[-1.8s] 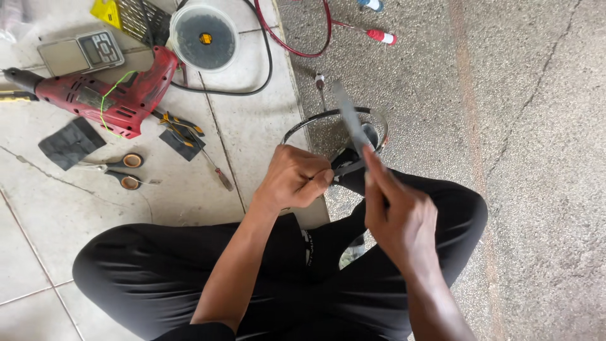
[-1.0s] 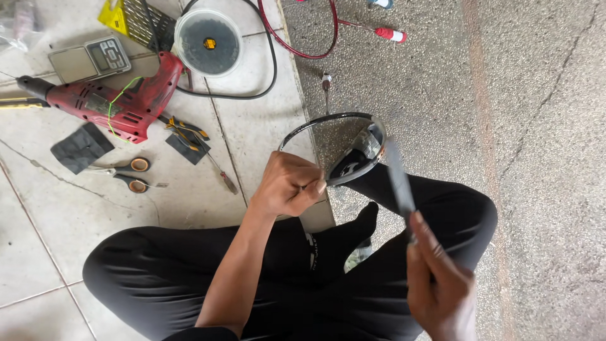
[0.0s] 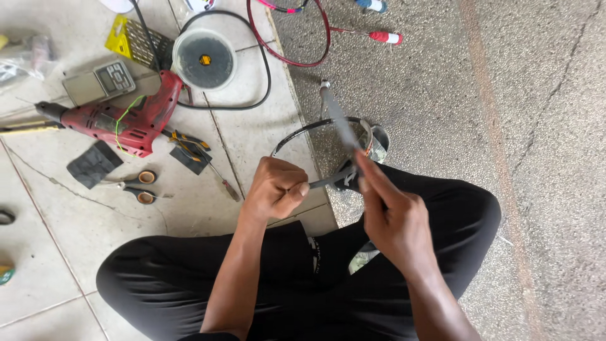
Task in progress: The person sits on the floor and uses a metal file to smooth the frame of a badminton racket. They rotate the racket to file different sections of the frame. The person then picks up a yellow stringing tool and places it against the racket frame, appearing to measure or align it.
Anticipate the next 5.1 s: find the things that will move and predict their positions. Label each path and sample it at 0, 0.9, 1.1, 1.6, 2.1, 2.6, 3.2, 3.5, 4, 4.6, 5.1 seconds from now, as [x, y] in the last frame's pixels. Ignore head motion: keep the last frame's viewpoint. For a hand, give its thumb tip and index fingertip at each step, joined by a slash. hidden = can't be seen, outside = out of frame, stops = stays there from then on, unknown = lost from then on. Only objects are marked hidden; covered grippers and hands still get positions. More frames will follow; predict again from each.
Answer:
black, white and orange badminton racket: [321, 122] [314, 122] [330, 120] [328, 126] [330, 127] [335, 158] [338, 160] [316, 161] [316, 160] [340, 169] [316, 158]
metal file with blue handle: [350, 142] [353, 180] [340, 153] [342, 162] [345, 165] [398, 134] [422, 124] [414, 118] [426, 124] [326, 178] [356, 212]
left hand: [312, 182]/[285, 199] [304, 183]/[285, 197] [300, 181]/[278, 196] [309, 190]/[283, 202] [314, 190]/[288, 199] [299, 189]/[279, 207] [297, 204]/[280, 218] [310, 217]/[288, 230] [324, 207]/[303, 221] [317, 195]/[309, 205] [310, 191]/[297, 208]
right hand: [368, 183]/[354, 154] [367, 223]/[364, 192] [359, 191]/[351, 159] [362, 202]/[351, 170] [366, 205]/[355, 173] [384, 167]/[377, 161] [398, 164]/[389, 160] [402, 155]/[384, 157] [421, 164]/[424, 128] [351, 221]/[338, 196] [375, 254]/[367, 236]

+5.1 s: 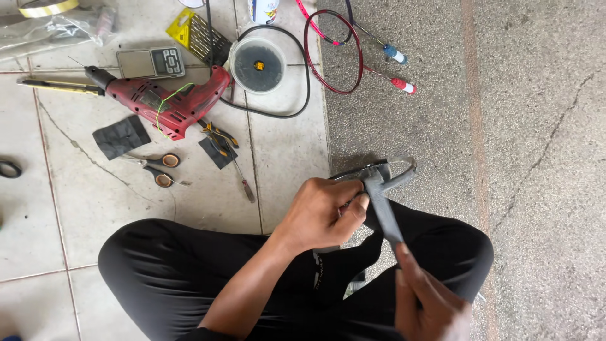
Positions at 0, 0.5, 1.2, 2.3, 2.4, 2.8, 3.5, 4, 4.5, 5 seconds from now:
black, white and orange badminton racket: [371, 169] [367, 172] [372, 163] [366, 170] [380, 166] [370, 172] [360, 164] [349, 163] [368, 162] [380, 166]
metal file with blue handle: [390, 227] [399, 204] [375, 210] [397, 202] [383, 211] [399, 211] [441, 158] [439, 160] [458, 166] [471, 172]
left hand: [361, 197]/[344, 211] [350, 184]/[330, 204] [341, 176]/[317, 196] [362, 200]/[341, 212] [363, 204]/[343, 216] [369, 209]/[348, 220] [363, 206]/[320, 220] [386, 246]/[328, 227] [390, 250]/[326, 230] [403, 209]/[350, 193]
right hand: [402, 269]/[399, 250] [401, 245]/[409, 221] [382, 245]/[383, 225] [407, 254]/[411, 226] [395, 255]/[395, 232] [408, 261]/[409, 233] [428, 178]/[408, 173] [424, 185]/[410, 191] [433, 199]/[419, 194] [425, 197]/[425, 203]

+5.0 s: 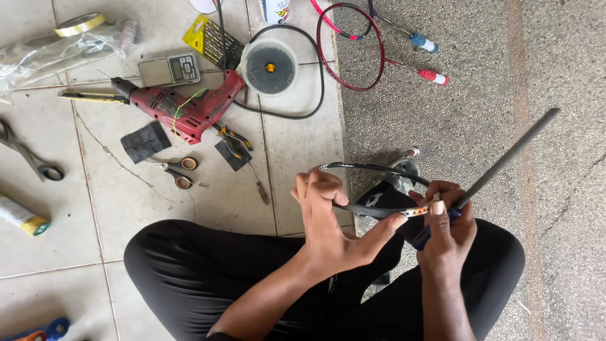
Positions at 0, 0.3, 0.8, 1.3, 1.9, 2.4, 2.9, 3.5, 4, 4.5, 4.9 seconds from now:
black, white and orange badminton racket: [383, 169] [382, 171] [386, 162] [391, 162] [396, 171] [414, 161] [496, 160] [536, 182] [399, 118] [382, 105] [393, 106]
metal file with blue handle: [490, 174] [485, 181] [492, 177] [487, 177] [487, 175] [513, 177] [549, 208] [552, 236] [547, 251] [545, 246] [545, 240]
left hand: [402, 218]/[342, 199] [377, 209]/[334, 205] [341, 199]/[328, 210] [334, 194]/[324, 210] [334, 188]/[323, 202] [331, 145]/[323, 134] [356, 173]/[340, 127] [347, 211]/[330, 178] [335, 214]/[317, 201] [337, 208]/[321, 189] [339, 212]/[325, 193]
right hand: [436, 202]/[438, 208] [437, 200]/[442, 212] [447, 204]/[451, 211] [445, 200]/[448, 208] [442, 200]/[446, 208] [446, 199]/[459, 211] [469, 197]/[494, 216] [481, 212]/[515, 232] [486, 218]/[519, 245] [485, 214]/[514, 238] [481, 207]/[511, 231]

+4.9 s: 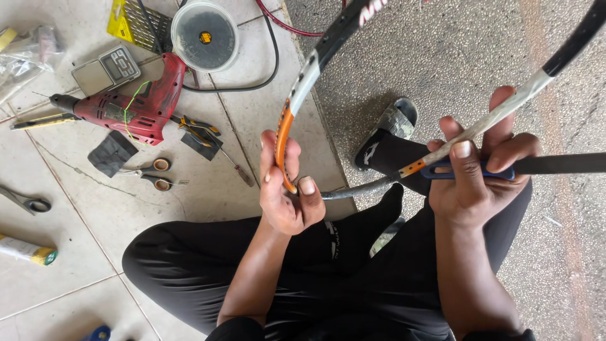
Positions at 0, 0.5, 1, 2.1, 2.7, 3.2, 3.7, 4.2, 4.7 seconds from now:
black, white and orange badminton racket: [327, 47] [439, 75] [298, 12] [330, 9] [363, 27] [359, 21] [355, 23] [285, 21] [249, 30]
metal file with blue handle: [535, 166] [532, 144] [468, 87] [336, 107] [321, 97] [319, 103] [314, 106] [314, 108] [311, 100]
left hand: [302, 184]/[273, 171] [333, 209]/[318, 195] [268, 88]/[275, 129] [271, 74]/[273, 105] [297, 70]/[280, 96] [284, 74]/[277, 101] [282, 76]/[276, 103] [259, 69]/[265, 100] [245, 72]/[261, 100]
right hand: [458, 143]/[494, 163] [450, 125]/[481, 150] [406, 123]/[421, 136] [349, 129]/[344, 105] [339, 117]/[326, 96] [339, 124]/[322, 108] [333, 128]/[318, 109] [333, 130]/[319, 109] [329, 121]/[315, 101]

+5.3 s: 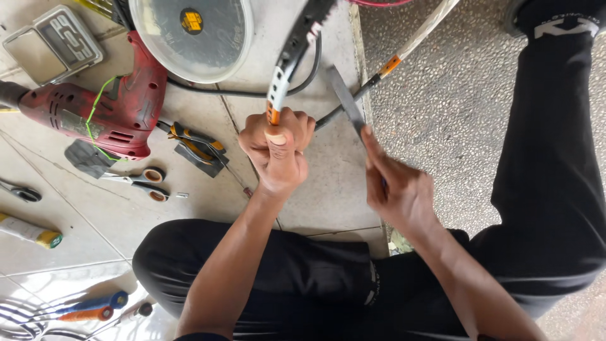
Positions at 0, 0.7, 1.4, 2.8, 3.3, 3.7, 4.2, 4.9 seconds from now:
black, white and orange badminton racket: [305, 33] [395, 57] [448, 81] [394, 56] [396, 60] stops
metal file with blue handle: [358, 121] [351, 148] [349, 131] [360, 125] [362, 135] [366, 111] [369, 134] [376, 141]
left hand: [273, 130]/[288, 156] [297, 150]/[300, 164] [310, 166]/[307, 165] [225, 90]/[258, 127] [232, 91]/[261, 125] [223, 80]/[255, 115] [226, 84]/[259, 118] [238, 89]/[261, 122]
right hand: [375, 162]/[364, 130] [370, 183]/[356, 152] [372, 174]/[355, 145] [375, 165]/[366, 134] [382, 167]/[376, 145] [393, 141]/[383, 120] [390, 168]/[381, 145] [396, 176]/[387, 152]

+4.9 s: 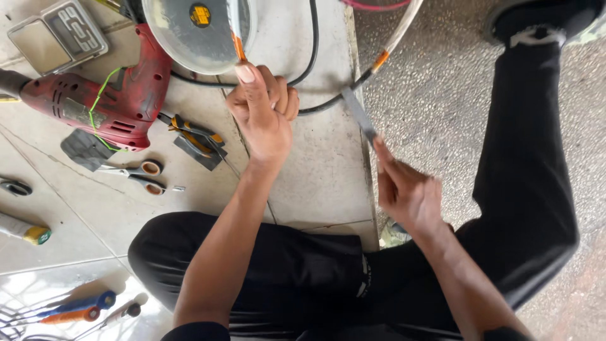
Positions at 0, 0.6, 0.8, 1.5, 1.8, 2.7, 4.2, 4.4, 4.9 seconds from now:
black, white and orange badminton racket: [388, 50] [388, 51] [390, 51] [393, 52] [359, 15] [525, 199] [523, 185] [531, 183] [538, 182]
metal file with blue handle: [369, 131] [364, 108] [365, 110] [370, 111] [365, 115] [355, 137] [361, 97] [364, 118] [356, 116]
left hand: [245, 69]/[264, 105] [264, 77]/[280, 114] [267, 78]/[284, 117] [294, 93]/[297, 126] [295, 100]/[293, 131] [372, 224]/[334, 196] [386, 218]/[346, 201] stops
right hand: [387, 164]/[379, 140] [385, 145]/[369, 115] [385, 144]/[372, 114] [388, 145]/[375, 115] [385, 149]/[373, 121] [374, 170]/[359, 144] [378, 134]/[369, 104] [378, 157]/[372, 126] [379, 151]/[365, 126]

